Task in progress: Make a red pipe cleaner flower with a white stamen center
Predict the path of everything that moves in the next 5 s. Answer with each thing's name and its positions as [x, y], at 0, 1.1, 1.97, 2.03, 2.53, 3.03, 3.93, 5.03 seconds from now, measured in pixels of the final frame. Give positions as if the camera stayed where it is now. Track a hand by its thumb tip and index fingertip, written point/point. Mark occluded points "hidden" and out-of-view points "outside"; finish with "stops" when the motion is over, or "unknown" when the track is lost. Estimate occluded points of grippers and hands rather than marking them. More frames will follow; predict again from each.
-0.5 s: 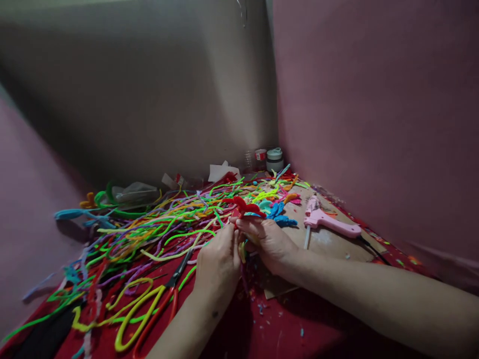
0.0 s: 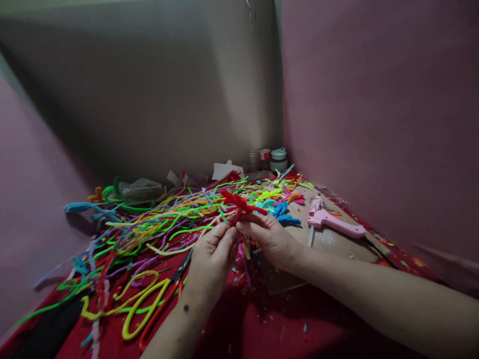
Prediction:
red pipe cleaner flower: [242, 205] [243, 208] [243, 214] [241, 220] [236, 241] [233, 255] [234, 249] [239, 211]
left hand: [242, 229]/[241, 234] [239, 233]/[242, 244] [220, 233]/[214, 209] [215, 231]/[204, 202] [210, 244]/[221, 229] unknown
right hand: [239, 226]/[230, 221] [239, 225]/[232, 226] [239, 234]/[232, 231] [236, 243]/[230, 236] [235, 258]/[227, 246] [229, 280]/[216, 267] [230, 270]/[223, 258] [235, 235]/[226, 222]

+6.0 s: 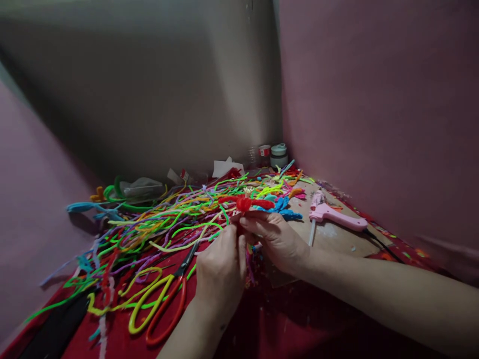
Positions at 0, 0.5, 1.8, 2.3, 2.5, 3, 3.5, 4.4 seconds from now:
red pipe cleaner flower: [245, 204] [241, 201] [228, 200] [227, 200] [227, 200] [228, 202] [233, 203] [234, 201]
left hand: [244, 237]/[245, 239] [245, 226]/[242, 239] [230, 220]/[231, 233] [226, 220]/[230, 227] [223, 225]/[229, 224] [231, 221]/[234, 236] [231, 224]/[230, 243] [235, 229]/[238, 230]
right hand: [243, 222]/[235, 219] [238, 222]/[231, 218] [226, 218]/[220, 217] [226, 218]/[221, 217] [224, 221]/[221, 220] [226, 219]/[218, 224] [226, 219]/[220, 217] [228, 218]/[224, 213]

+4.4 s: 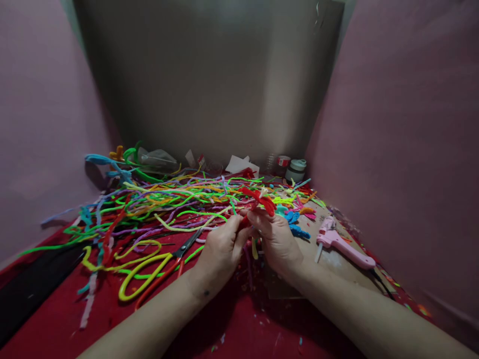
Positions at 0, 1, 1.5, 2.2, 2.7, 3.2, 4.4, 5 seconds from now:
left hand: [250, 228]/[252, 230] [247, 221]/[251, 231] [244, 223]/[249, 236] [249, 230]/[253, 226] [249, 220]/[244, 238] [247, 219]/[249, 226] [250, 223]/[248, 237] [243, 228]/[250, 227]

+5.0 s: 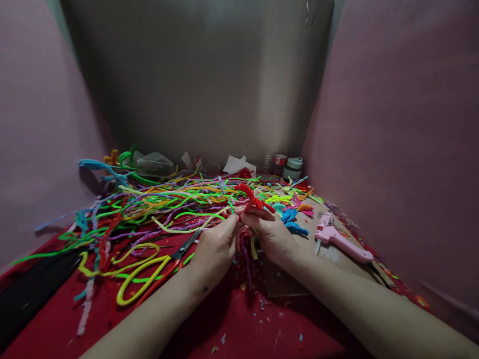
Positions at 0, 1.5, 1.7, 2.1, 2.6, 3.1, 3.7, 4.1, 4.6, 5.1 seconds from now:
red pipe cleaner flower: [253, 200] [258, 198] [255, 200] [258, 201] [257, 198] [254, 196] [247, 222] [248, 229] [247, 231] [250, 219]
left hand: [241, 227]/[248, 226] [253, 222]/[252, 230] [248, 228]/[247, 233] [246, 223]/[247, 223] [250, 220]/[248, 217] [245, 222]/[248, 225] [207, 196]/[210, 221] [225, 212]/[218, 235] [227, 215]/[220, 233] [225, 204]/[219, 227]
right hand: [245, 217]/[241, 210] [249, 213]/[242, 209] [250, 213]/[242, 210] [250, 213]/[242, 214] [245, 216]/[238, 210] [247, 217]/[234, 208] [246, 231]/[243, 241] [242, 235]/[239, 242] [239, 236]/[238, 245] [246, 229]/[250, 242]

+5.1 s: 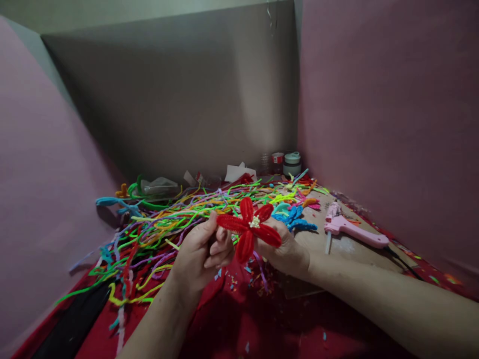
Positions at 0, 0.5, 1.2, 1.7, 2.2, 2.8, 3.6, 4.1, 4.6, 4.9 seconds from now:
red pipe cleaner flower: [250, 226] [259, 199] [254, 206] [250, 203] [252, 203] [252, 205] [255, 200] [252, 202] [253, 205] [251, 201]
left hand: [224, 217]/[222, 240] [252, 231]/[249, 222] [251, 231]/[252, 235] [247, 228]/[249, 230] [248, 230]/[252, 240] [245, 233]/[250, 234] [247, 229]/[250, 243] [248, 235]/[248, 225] [245, 233]/[249, 238] [246, 228]/[244, 246]
right hand: [247, 237]/[255, 248] [251, 213]/[242, 214] [245, 225]/[233, 223] [245, 225]/[235, 221] [245, 225]/[241, 224] [244, 227]/[238, 224] [248, 223]/[245, 219] [248, 222]/[244, 216] [247, 224]/[238, 222] [246, 224]/[239, 221]

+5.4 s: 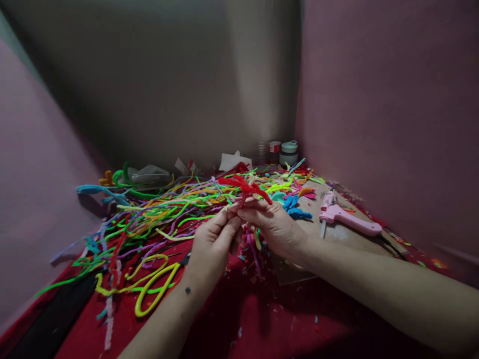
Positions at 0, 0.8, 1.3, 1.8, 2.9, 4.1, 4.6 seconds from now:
right hand: [240, 214]/[239, 208] [238, 215]/[230, 210] [239, 214]/[236, 207] [239, 212]/[233, 209] [239, 216]/[240, 225] [237, 218]/[227, 209] [239, 216]/[227, 216]

